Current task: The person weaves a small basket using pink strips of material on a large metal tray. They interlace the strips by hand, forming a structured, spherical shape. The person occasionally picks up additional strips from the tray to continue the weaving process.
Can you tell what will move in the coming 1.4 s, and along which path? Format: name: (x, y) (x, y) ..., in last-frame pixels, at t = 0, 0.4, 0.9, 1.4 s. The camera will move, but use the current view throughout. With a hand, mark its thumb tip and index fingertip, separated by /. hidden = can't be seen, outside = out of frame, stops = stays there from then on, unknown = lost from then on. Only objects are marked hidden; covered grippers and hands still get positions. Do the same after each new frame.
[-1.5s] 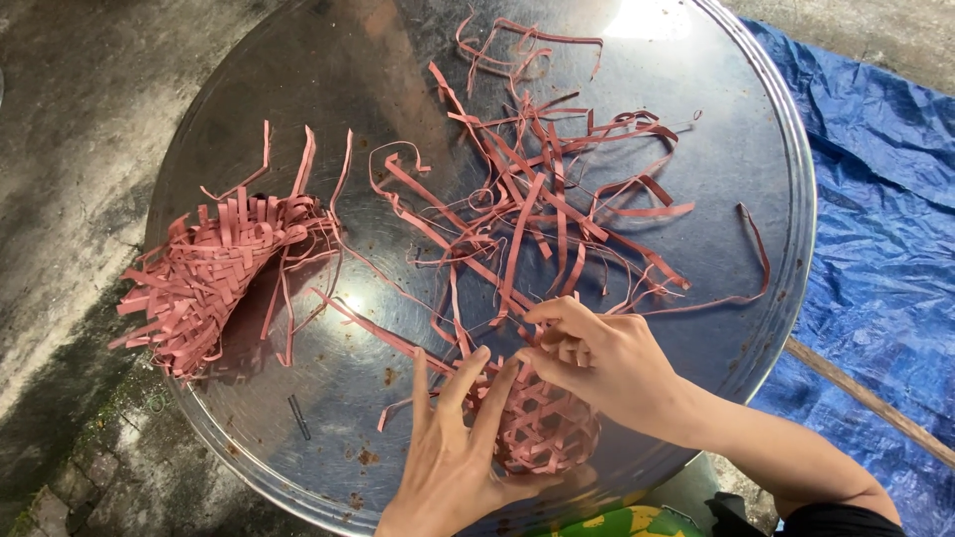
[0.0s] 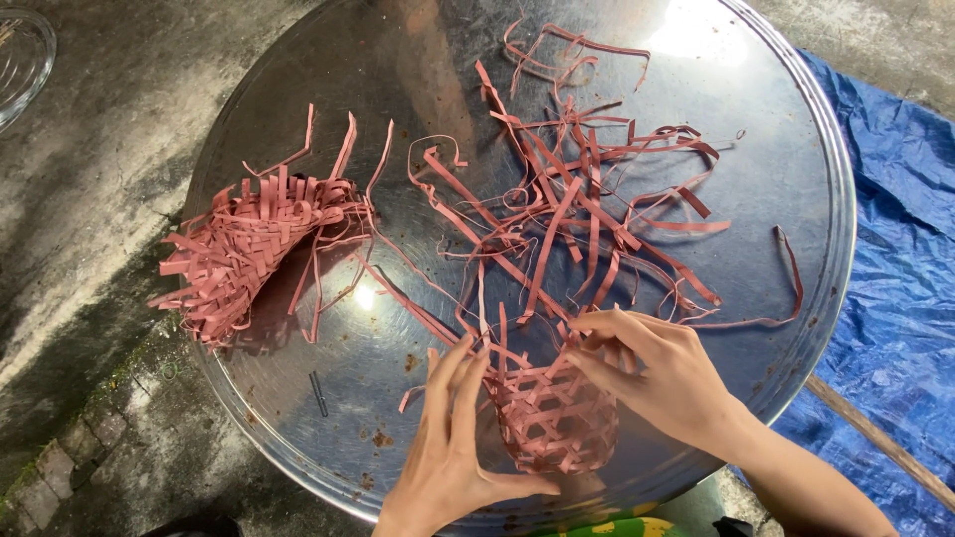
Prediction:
left hand: (561, 487)/(485, 348) (573, 480)/(538, 359) (569, 487)/(554, 363) (576, 481)/(557, 361)
right hand: (573, 363)/(573, 330) (580, 333)/(568, 309) (601, 328)/(572, 290) (603, 325)/(609, 242)

